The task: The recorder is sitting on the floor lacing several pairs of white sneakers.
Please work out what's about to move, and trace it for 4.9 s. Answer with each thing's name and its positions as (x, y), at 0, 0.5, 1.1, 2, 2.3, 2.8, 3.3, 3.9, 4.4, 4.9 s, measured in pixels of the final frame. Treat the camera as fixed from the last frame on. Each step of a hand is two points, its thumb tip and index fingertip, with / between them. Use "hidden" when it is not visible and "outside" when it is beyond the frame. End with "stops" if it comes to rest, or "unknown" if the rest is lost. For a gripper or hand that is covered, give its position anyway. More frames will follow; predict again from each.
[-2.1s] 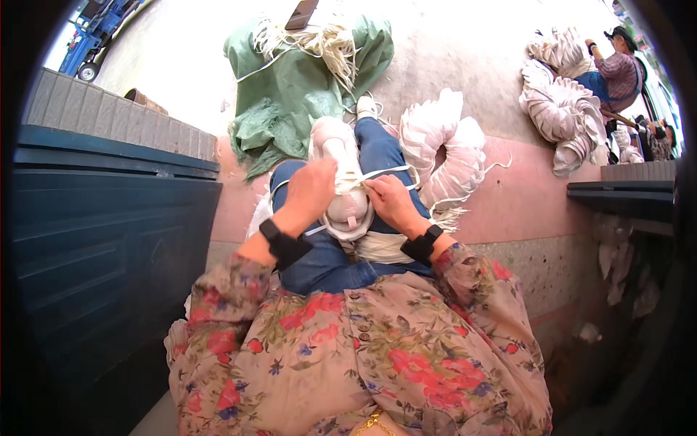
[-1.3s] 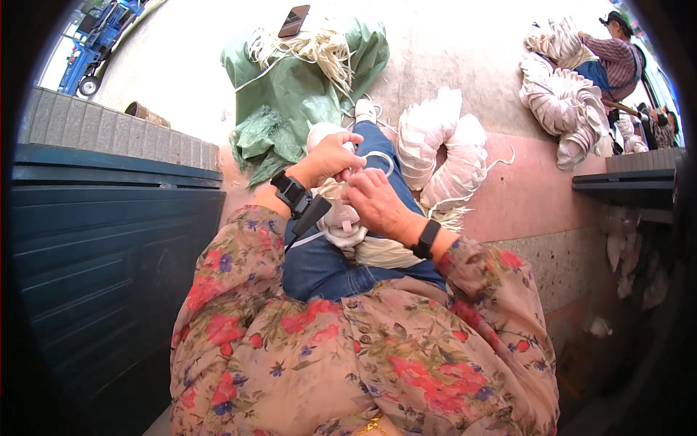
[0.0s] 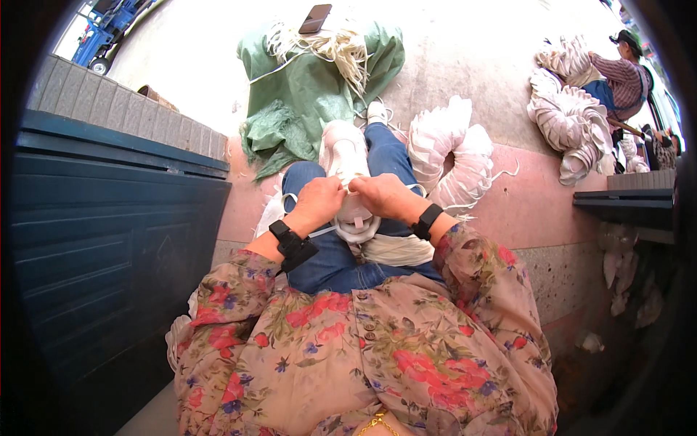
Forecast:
flat white shoelace: (348, 185) (350, 182) (351, 188) (347, 190) (346, 190) (345, 189) (356, 187) (355, 143) (349, 185) (352, 188)
left hand: (345, 191)/(338, 191) (346, 189)/(334, 193) (333, 200)/(327, 201) (318, 190)/(318, 189) (331, 193)/(327, 194) (298, 179)/(300, 177) (338, 186)/(336, 184) (369, 180)/(382, 170) (224, 153)/(237, 157) (325, 204)/(327, 207)
right hand: (363, 195)/(358, 190) (360, 188)/(359, 180) (347, 205)/(343, 198) (359, 220)/(360, 215) (350, 203)/(352, 202) (375, 222)/(374, 225) (468, 153)/(454, 157) (390, 65)/(371, 78) (465, 106)/(464, 116) (386, 196)/(386, 201)

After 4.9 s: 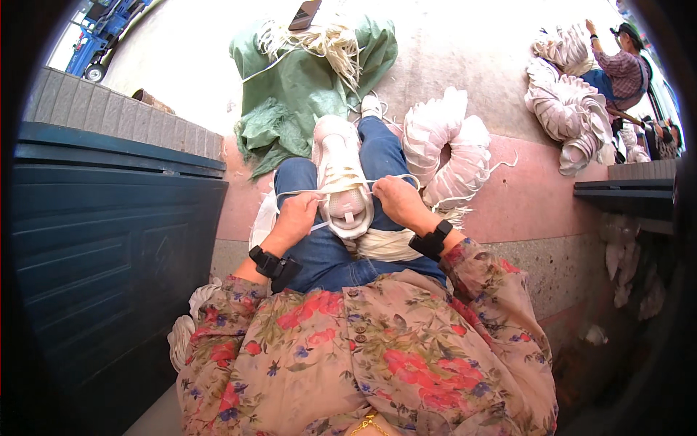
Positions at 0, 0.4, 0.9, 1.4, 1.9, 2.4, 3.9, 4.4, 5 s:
white and pink sneaker upper: (342, 177) (341, 178) (339, 178) (339, 177) (340, 174) (341, 174) (318, 179) stops
white and pink sneaker upper: hidden hidden hidden hidden hidden hidden (256, 224) (285, 191) (297, 188)
stack of white sneaker uppers: (264, 221) (264, 221) (264, 221) (264, 221) (264, 221) (264, 221) (264, 221) (231, 244) (234, 229)
left hand: (318, 200)/(320, 203) (316, 202)/(316, 207) (321, 202)/(318, 204) (337, 210)/(335, 208) (319, 204)/(315, 201) (328, 206)/(326, 203) (234, 226)/(232, 231) (235, 229)/(231, 237) (221, 213)/(200, 203)
right hand: (379, 191)/(379, 195) (373, 194)/(374, 197) (369, 196)/(366, 193) (369, 198)/(365, 192) (376, 192)/(375, 184) (370, 200)/(372, 198) (380, 222)/(375, 219) (227, 205)/(248, 222) (282, 177)/(291, 192)

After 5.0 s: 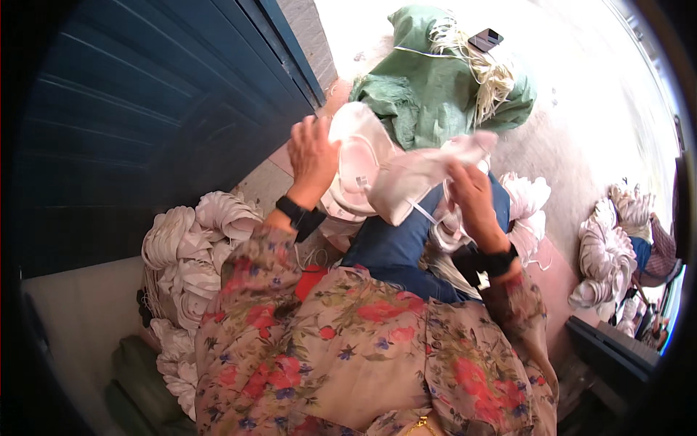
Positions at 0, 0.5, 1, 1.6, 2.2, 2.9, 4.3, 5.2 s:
white and pink sneaker upper: (419, 174) (434, 199) (460, 206) (442, 198) (444, 192) (449, 200) (452, 203) (456, 196)
flat white shoelace: hidden hidden hidden hidden (488, 264) (493, 264) (475, 212) (468, 188)
stack of white sneaker uppers: (354, 169) (365, 160) stops
left hand: (343, 144)/(333, 119) (384, 183)/(382, 184) (412, 228)/(410, 214) (427, 251)/(448, 246) (425, 235)/(448, 233) (438, 217)/(430, 214) (463, 194)/(457, 190) (461, 189)/(454, 187)
right hand: (452, 164)/(444, 180) (479, 201)/(472, 216) (502, 202)/(493, 209) (529, 256)/(527, 247) (453, 221)/(469, 208) (458, 225)/(459, 219) (481, 218)/(479, 215) (470, 202)/(470, 197)

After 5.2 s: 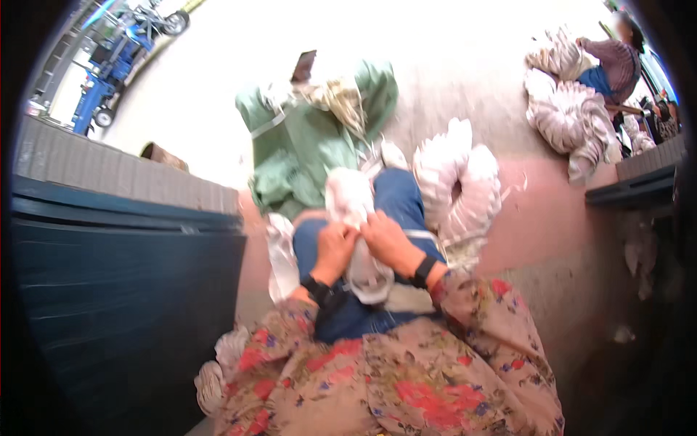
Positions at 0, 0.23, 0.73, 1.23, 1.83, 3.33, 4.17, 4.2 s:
left hand: (357, 232)/(351, 235) (361, 238)/(355, 239) (358, 237)/(352, 230) (357, 237)/(352, 231) (168, 240)/(172, 241) (341, 232)/(338, 229) (344, 237)/(343, 237) (345, 237)/(344, 237)
right hand: (372, 236)/(368, 234) (371, 239)/(367, 238) (366, 233)/(364, 229) (363, 233)/(361, 230) (452, 228)/(449, 227) (382, 233)/(382, 232) stops

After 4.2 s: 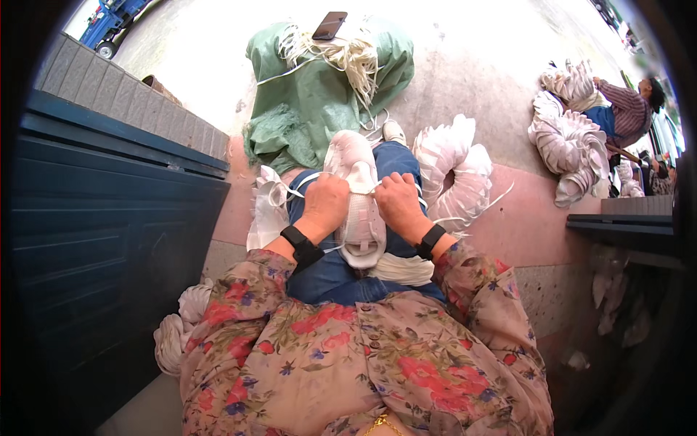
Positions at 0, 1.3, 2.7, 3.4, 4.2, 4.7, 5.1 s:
white and pink sneaker upper: (359, 205) (359, 203) (358, 199) (358, 201) (371, 198) (374, 203) (373, 205)
flat white shoelace: (360, 193) (362, 193) (378, 186) (375, 186) (381, 185) (366, 195) (359, 197)
left hand: (342, 193)/(341, 192) (349, 196)/(347, 198) (343, 204)/(339, 200) (338, 201)/(338, 199) (384, 225)/(385, 221) (360, 208)/(362, 203) (358, 205)/(360, 203)
right hand: (382, 199)/(382, 198) (376, 204)/(376, 200) (341, 204)/(343, 197) (343, 207)/(344, 207) (380, 190)/(378, 187) (364, 201)/(359, 194) (360, 203)/(356, 193)

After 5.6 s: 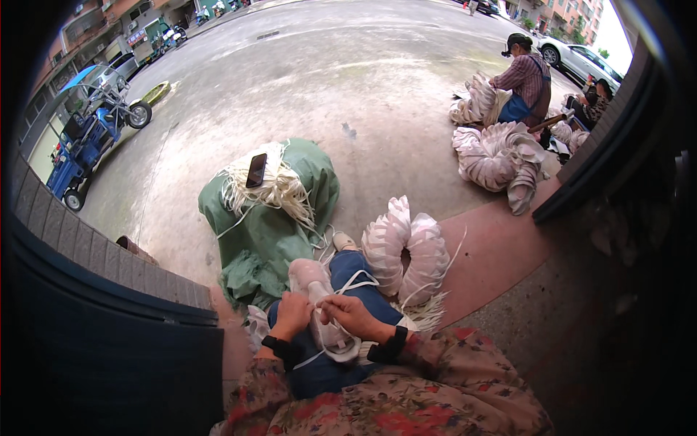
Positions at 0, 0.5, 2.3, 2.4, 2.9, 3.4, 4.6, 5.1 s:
flat white shoelace: (323, 305) (330, 277) (363, 247) (351, 245) (324, 309) stops
left hand: (312, 306)/(308, 301) (307, 293)/(308, 294) (354, 285)/(355, 281) (354, 285)/(355, 282) (192, 337)/(198, 342) (258, 326)/(264, 322) (312, 318)/(313, 316) (307, 313)/(306, 314)
right hand: (324, 306)/(317, 308) (378, 140)/(366, 135) outside outside (498, 195)/(496, 197) (365, 302)/(365, 303) (344, 310)/(343, 308) (340, 304)/(341, 303)

